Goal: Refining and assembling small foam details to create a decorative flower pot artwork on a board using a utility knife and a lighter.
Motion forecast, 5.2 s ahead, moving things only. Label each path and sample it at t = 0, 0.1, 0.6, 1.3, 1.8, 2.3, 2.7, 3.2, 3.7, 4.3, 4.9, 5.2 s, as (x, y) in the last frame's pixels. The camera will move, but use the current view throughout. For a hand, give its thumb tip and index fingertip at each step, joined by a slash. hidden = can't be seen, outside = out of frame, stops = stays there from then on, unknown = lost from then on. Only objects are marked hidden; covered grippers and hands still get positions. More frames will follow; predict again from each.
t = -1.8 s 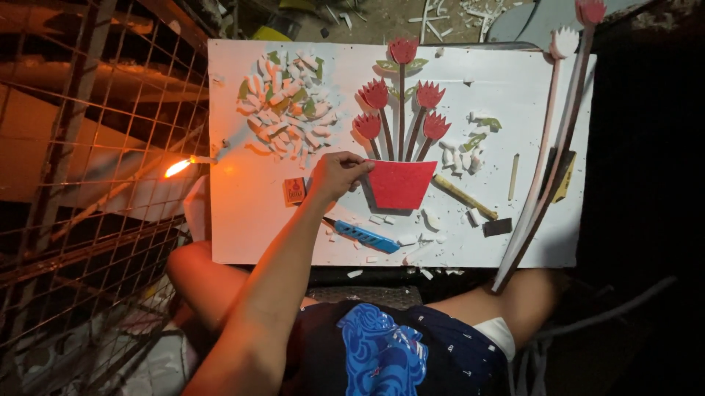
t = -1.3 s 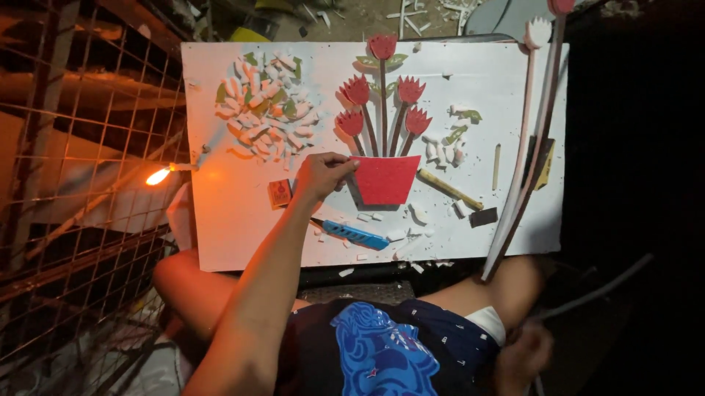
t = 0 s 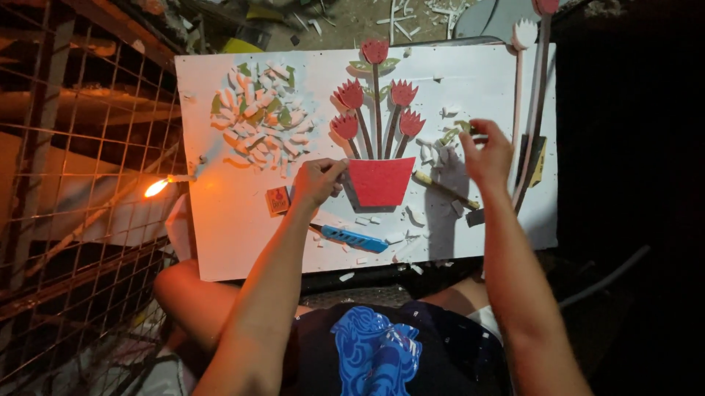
small curved green foam leaf: hidden hidden hidden hidden hidden (364, 240) (364, 233) (365, 225) (366, 217) (353, 206) (350, 199) (350, 199)
green and white foam leaf: (465, 126) (476, 134) (495, 128) (434, 181) (389, 220) (378, 233) (382, 228) (387, 216) (377, 217) (384, 222) (384, 201) (377, 198)
left hand: (344, 163)/(346, 172) (343, 160)/(346, 172) (341, 157)/(343, 174) (339, 163)/(342, 178) (343, 201)/(347, 192) (361, 247)/(355, 244) (351, 230)/(348, 226) (360, 234)/(358, 233) (367, 220)/(363, 208) (353, 209)/(345, 194) (349, 201)/(344, 202) (346, 200)/(341, 207)
right hand: (465, 134)/(473, 120) (475, 139)/(482, 126) (515, 100)/(501, 114) (451, 143)/(439, 153) (392, 215)/(391, 222) (375, 240)/(380, 234) (382, 227)/(383, 228) (394, 215)/(388, 220) (378, 209)/(374, 219) (388, 229)/(381, 206) (393, 205)/(383, 198) (377, 209)/(374, 193)

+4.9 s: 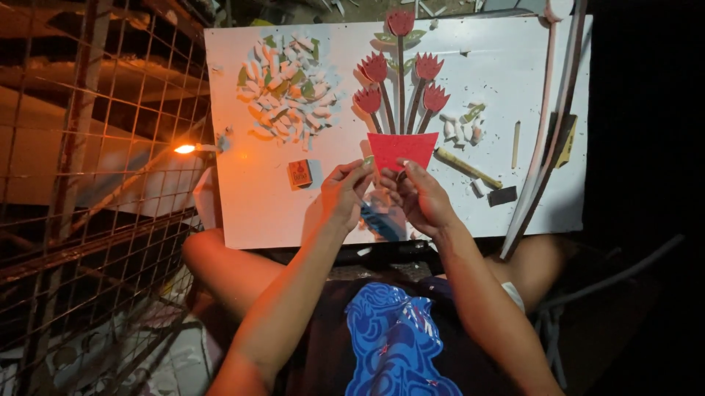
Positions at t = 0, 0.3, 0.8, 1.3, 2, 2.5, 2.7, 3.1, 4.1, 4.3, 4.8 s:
small curved green foam leaf: (368, 162) (368, 161) (369, 164) (372, 164) (372, 133) (370, 92) (372, 88) (363, 100) (352, 132) stops
green and white foam leaf: (402, 163) (395, 160) (392, 170) (389, 169) (412, 175) (423, 187) (423, 186) (435, 166) (498, 108) stops
left hand: (367, 163)/(361, 164) (364, 162)/(359, 169) (365, 164)/(357, 175) (372, 169)/(366, 167) (376, 136)/(365, 122) (373, 98)/(362, 82) (370, 89)/(362, 77) (364, 104)/(353, 93) (356, 134)/(346, 122) stops
right hand: (410, 168)/(401, 161) (395, 171)/(392, 156) (394, 175)/(394, 162) (392, 175)/(396, 160) (412, 178)/(420, 166) (424, 190)/(432, 178) (424, 188)/(431, 174) (437, 169)/(448, 160) (448, 118)/(457, 112) (447, 114)/(452, 110) (449, 120)/(456, 118)

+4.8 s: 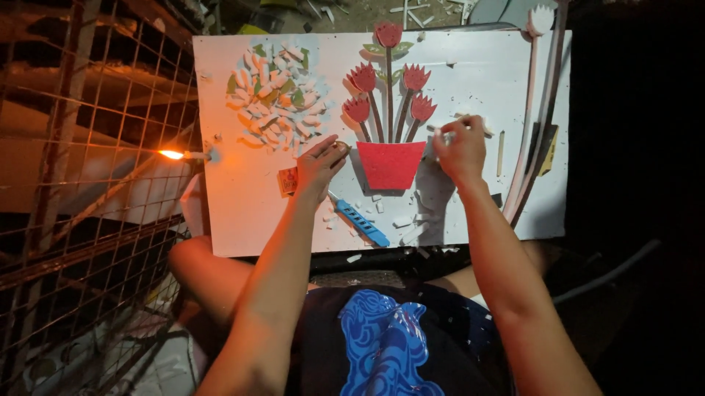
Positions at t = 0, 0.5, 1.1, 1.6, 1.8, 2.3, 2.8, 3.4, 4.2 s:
blue utility knife: (360, 221) (360, 221) (360, 221) (360, 221) (360, 221) (356, 226) (356, 206) (351, 196) (337, 188)
small curved green foam leaf: (342, 145) (339, 145) (334, 150) (328, 157) stops
narrow green foam leaf: (439, 135) (428, 142) (355, 156) (348, 164) stops
left hand: (345, 148)/(335, 137) (342, 148)/(334, 137) (338, 152)/(327, 142) (330, 159)/(319, 148) (331, 158)/(324, 147) (327, 158)/(323, 148) (327, 159)/(325, 150) stops
right hand: (437, 134)/(443, 133) (434, 142)/(429, 125) (353, 163)/(354, 149) (353, 167)/(347, 156) (351, 204)/(357, 197) (353, 235)/(362, 218) (363, 213)/(358, 207) (362, 205)/(354, 200) (345, 198)/(343, 183)

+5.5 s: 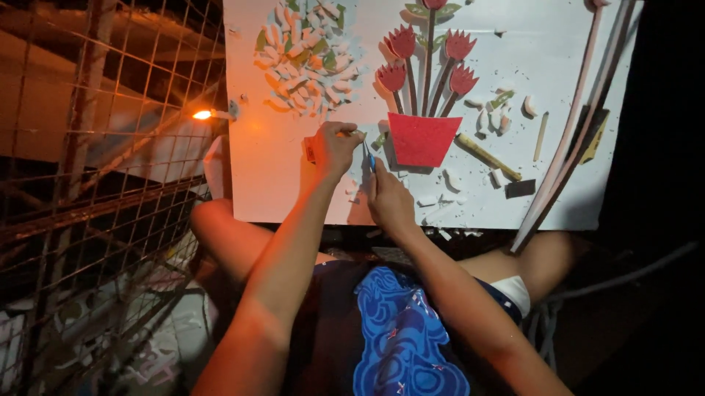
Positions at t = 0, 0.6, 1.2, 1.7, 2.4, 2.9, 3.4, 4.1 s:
blue utility knife: (371, 163) (387, 188) (400, 189) stops
small curved green foam leaf: (358, 134) (361, 119) (395, 75) (398, 68) (398, 69) (400, 67) stops
left hand: (361, 136)/(352, 128) (363, 128)/(360, 112) (402, 77)/(403, 69) (401, 72)/(401, 63) (399, 76)/(403, 62) (403, 74)/(402, 63) (399, 68)/(402, 59) (398, 63)/(400, 59)
right hand: (372, 179)/(374, 165) (394, 207)/(394, 182) (411, 178)/(413, 166) (411, 145)/(416, 126) (416, 121)/(417, 110) (414, 93)/(425, 84) (418, 87)/(424, 83) (420, 85)/(425, 81)

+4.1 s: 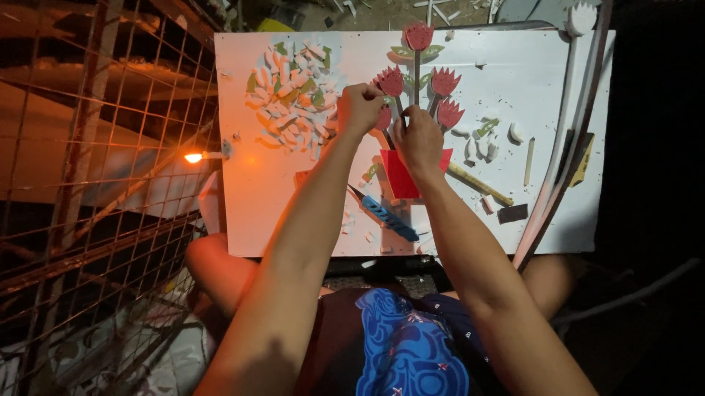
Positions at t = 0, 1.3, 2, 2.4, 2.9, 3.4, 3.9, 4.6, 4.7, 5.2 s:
blue utility knife: (388, 217) (388, 217) (358, 205) (371, 216) (379, 201) (373, 202) (368, 194) (364, 191) (364, 191) (364, 185)
small curved green foam leaf: (381, 98) (372, 93) (342, 164) (349, 173) (349, 170) (344, 167) (344, 170) (344, 166) stops
left hand: (380, 100)/(382, 96) (367, 94)/(367, 87) (338, 163)/(335, 157) (331, 163)/(339, 155) (347, 175)/(345, 167) (338, 167)/(341, 159) (341, 167)/(342, 160) (343, 166)/(344, 160) (343, 166)/(344, 159) (343, 161)/(344, 154)
right hand: (400, 120)/(406, 116) (403, 135)/(409, 122) (366, 196)/(361, 182) (369, 231)/(376, 209) (378, 217)/(384, 195) (371, 215)/(376, 193) (370, 207)/(369, 189) (367, 201)/(366, 185) stops

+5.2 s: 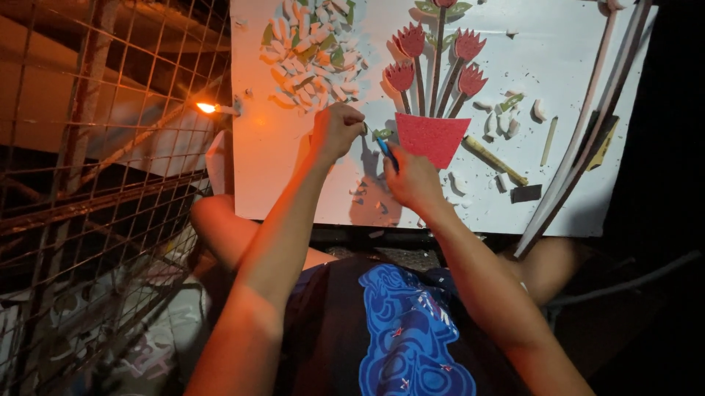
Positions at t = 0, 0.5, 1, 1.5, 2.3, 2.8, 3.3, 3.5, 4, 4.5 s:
blue utility knife: (387, 151) (384, 150) (381, 149) (379, 150) (385, 175) (385, 159) (382, 155) (382, 153) (380, 150) (387, 171)
right hand: (387, 163)/(387, 149) (383, 163)/(384, 149) (380, 164)/(383, 151) (378, 167)/(382, 153) (387, 190)/(386, 174) (387, 174)/(386, 157) (384, 170)/(384, 154) (384, 169)/(384, 154) (384, 165)/(384, 152) (390, 187)/(389, 172)

